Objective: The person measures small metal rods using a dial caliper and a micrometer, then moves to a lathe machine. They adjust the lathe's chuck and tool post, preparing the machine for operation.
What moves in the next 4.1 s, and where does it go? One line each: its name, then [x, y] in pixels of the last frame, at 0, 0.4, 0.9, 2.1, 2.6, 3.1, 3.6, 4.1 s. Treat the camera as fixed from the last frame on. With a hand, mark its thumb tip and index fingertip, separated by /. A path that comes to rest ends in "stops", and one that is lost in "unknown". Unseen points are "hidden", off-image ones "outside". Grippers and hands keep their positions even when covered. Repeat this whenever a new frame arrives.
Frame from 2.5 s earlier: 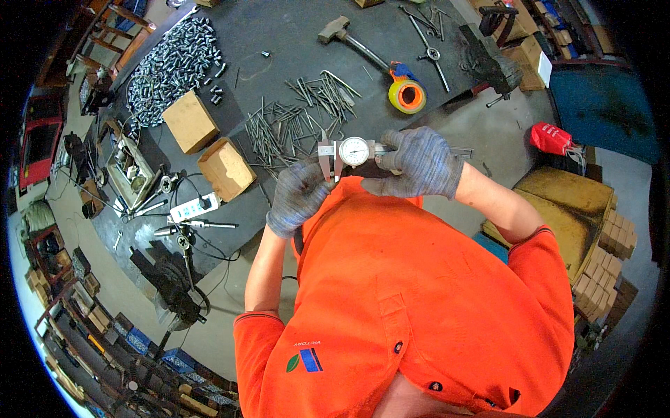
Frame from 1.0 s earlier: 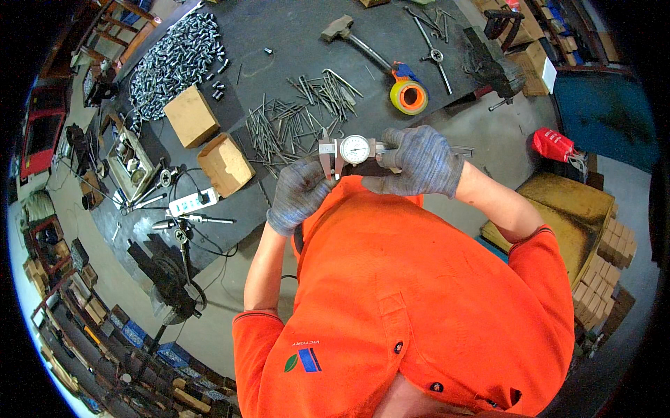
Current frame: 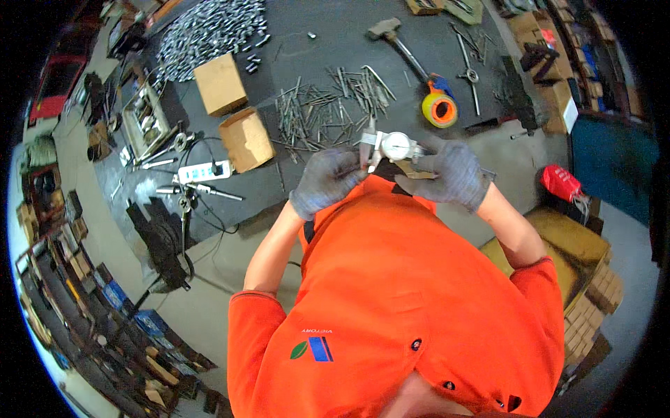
dial caliper: [396, 146] [392, 149] [388, 153] [426, 152] [431, 154] [437, 156] [437, 146] [423, 131]
thin metal rod: [365, 168] [354, 176] [346, 179] [255, 178] [253, 186] stops
left hand: [368, 173]/[359, 169] [366, 178]/[358, 175] [359, 185]/[352, 181] [261, 183]/[254, 185] [285, 178]/[282, 182] [284, 177]/[280, 181] [291, 170]/[287, 174] [313, 146]/[305, 153]
right hand: [405, 186]/[419, 166] [400, 187]/[414, 171] [394, 187]/[407, 178] [428, 178]/[435, 181] [430, 179]/[440, 181] [435, 184]/[444, 184] [436, 172]/[444, 176] [429, 151]/[439, 153]

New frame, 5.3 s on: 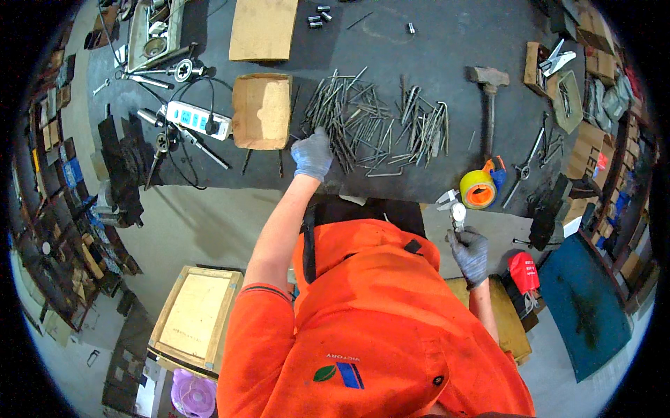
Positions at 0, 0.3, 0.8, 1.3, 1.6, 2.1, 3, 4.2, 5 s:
dial caliper: [457, 211] [460, 212] [458, 212] [457, 211] [453, 207] [441, 200] [444, 244] [429, 242] [426, 239]
thin metal rod: hidden hidden hidden [330, 144] [331, 147] [376, 211] [368, 249] [380, 247] [378, 240]
left hand: [325, 140]/[319, 138] [327, 139]/[320, 137] [320, 148]/[314, 142] [331, 146]/[325, 141] [337, 152]/[340, 145] [378, 221]/[391, 207] [366, 259]/[374, 249] [377, 255]/[384, 243] [375, 249]/[377, 238]
right hand: [449, 235]/[454, 240] [450, 236]/[455, 243] [447, 237]/[453, 242] [448, 236]/[453, 241] [443, 234]/[446, 238] [431, 233]/[413, 239] [417, 297]/[423, 277] [419, 287]/[433, 271] [414, 288]/[427, 269]

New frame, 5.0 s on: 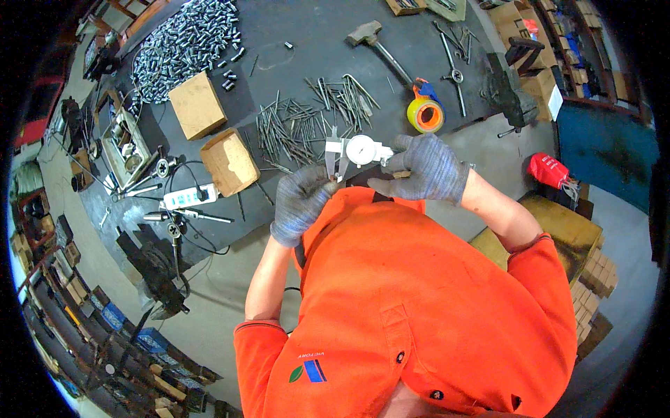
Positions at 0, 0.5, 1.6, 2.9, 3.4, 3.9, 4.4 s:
dial caliper: [361, 150] [358, 152] [360, 153] [355, 151] [356, 147] [358, 141] [371, 123]
left hand: [335, 186]/[333, 178] [336, 187]/[334, 179] [339, 185]/[337, 175] [333, 181]/[334, 168] stops
right hand: [380, 191]/[388, 176] [379, 193]/[389, 176] [379, 192]/[388, 175] [373, 191]/[392, 173] [374, 186]/[391, 171] [373, 178]/[388, 165] [379, 151]/[394, 151]

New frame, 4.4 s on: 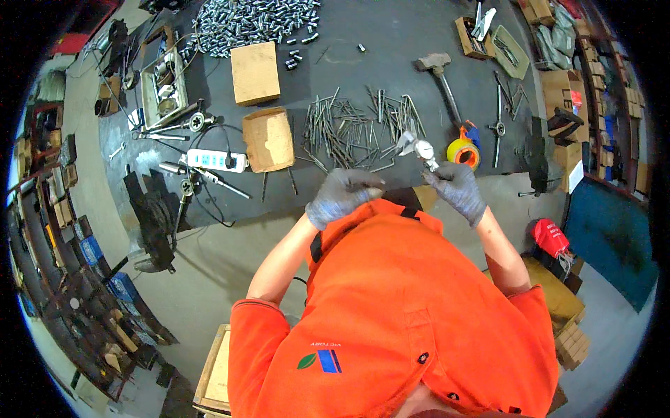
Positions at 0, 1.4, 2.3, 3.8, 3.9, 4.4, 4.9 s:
dial caliper: [424, 150] [428, 175] [413, 68] [321, 39] [324, 43] [328, 60] [337, 79]
thin metal rod: [372, 187] [300, 190] [303, 242] [316, 302] [316, 300] [321, 293] [320, 286]
left hand: [376, 190]/[379, 182] [285, 177]/[290, 177] [295, 244]/[296, 239] [310, 299]/[313, 294] [310, 294]/[313, 289] [310, 287]/[313, 282] [311, 286]/[313, 280]
right hand: [424, 179]/[436, 182] [426, 197]/[429, 200] [410, 79]/[416, 74] [324, 61]/[330, 49] [327, 65]/[332, 51] [341, 83]/[340, 69] [355, 101]/[357, 96]

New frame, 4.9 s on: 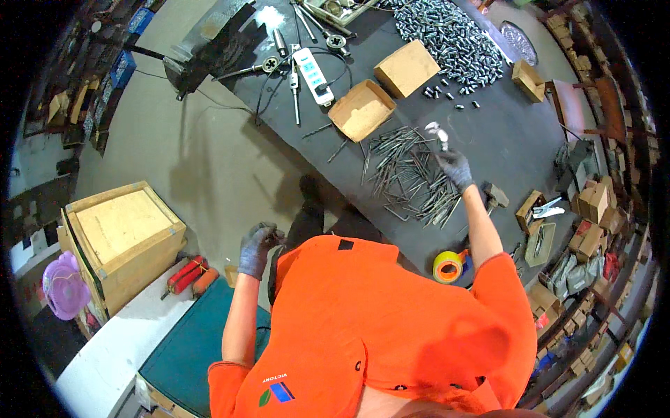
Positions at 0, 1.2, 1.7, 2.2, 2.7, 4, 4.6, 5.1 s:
dial caliper: [441, 135] [156, 187] [115, 191] [89, 190] [79, 174] [62, 158] [55, 173] [52, 194]
thin metal rod: [272, 236] [161, 216] [121, 213] [95, 207] [81, 188] [63, 165] [55, 179] [53, 204]
left hand: [268, 228]/[273, 227] [165, 220]/[163, 213] [122, 214]/[122, 215] [95, 205]/[95, 204] [80, 185]/[83, 189] [62, 164]/[64, 165] [55, 178]/[56, 179] [53, 203]/[53, 203]
right hand: [434, 159]/[437, 157] [172, 214]/[163, 200] [121, 198]/[123, 187] [90, 195]/[92, 185] [80, 173]/[82, 165] [61, 155]/[64, 150] [54, 171]/[55, 168] [52, 192]/[53, 190]

